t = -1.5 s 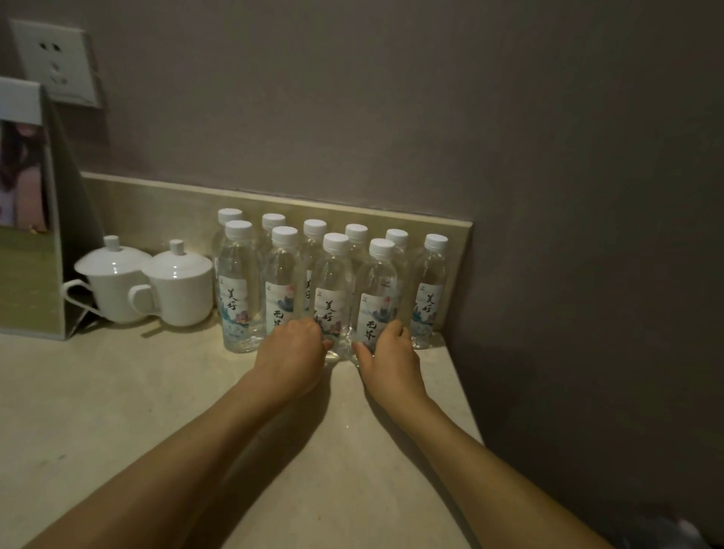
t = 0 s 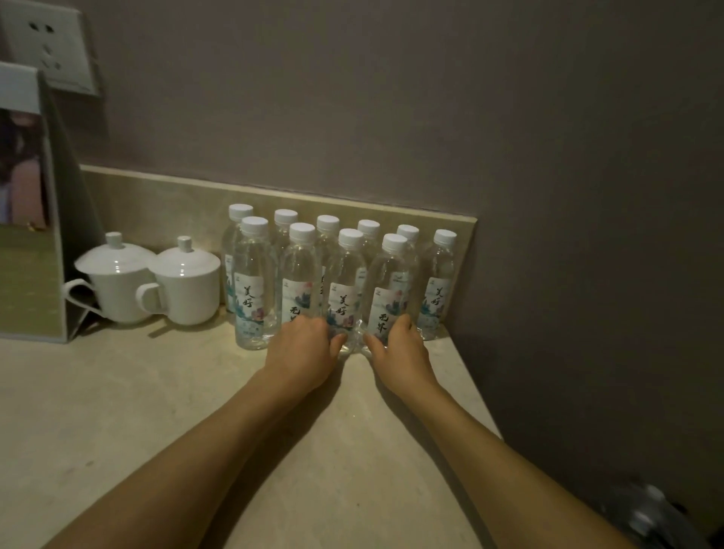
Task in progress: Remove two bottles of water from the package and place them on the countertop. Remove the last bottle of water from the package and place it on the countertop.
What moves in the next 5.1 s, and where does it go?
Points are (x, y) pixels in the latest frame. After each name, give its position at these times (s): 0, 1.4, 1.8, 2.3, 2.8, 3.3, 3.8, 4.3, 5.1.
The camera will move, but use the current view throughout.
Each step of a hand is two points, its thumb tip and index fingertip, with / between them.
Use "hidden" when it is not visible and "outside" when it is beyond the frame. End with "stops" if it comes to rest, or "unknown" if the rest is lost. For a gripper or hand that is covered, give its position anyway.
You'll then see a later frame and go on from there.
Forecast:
clear water bottle with white cap: hidden hidden (648, 515) (648, 515) (648, 515) (650, 513) (650, 514) (634, 535) outside
left hand: (344, 328)/(328, 339) outside outside outside (653, 524)/(623, 506) (656, 506)/(641, 514) (663, 516)/(637, 508) (637, 544)/(628, 542) outside/(654, 542)
right hand: (365, 332)/(392, 318) outside outside (697, 526)/(688, 515) (676, 516)/(671, 509) (675, 513)/(678, 522) (678, 513)/(678, 520) (676, 511)/(683, 524) (692, 526)/(694, 523)

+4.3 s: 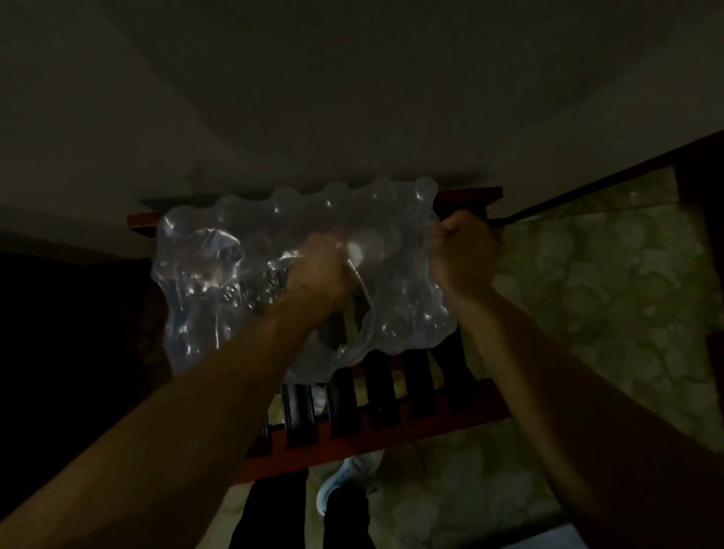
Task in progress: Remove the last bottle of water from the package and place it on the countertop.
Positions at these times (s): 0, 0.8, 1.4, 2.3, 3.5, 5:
clear water bottle with white cap: (362, 249) (304, 331) (186, 294) hidden hidden hidden
left hand: (353, 265)/(345, 261) (327, 330)/(317, 297) unknown
right hand: (439, 219)/(437, 239) (429, 255)/(450, 242) (143, 382)/(222, 232) unknown

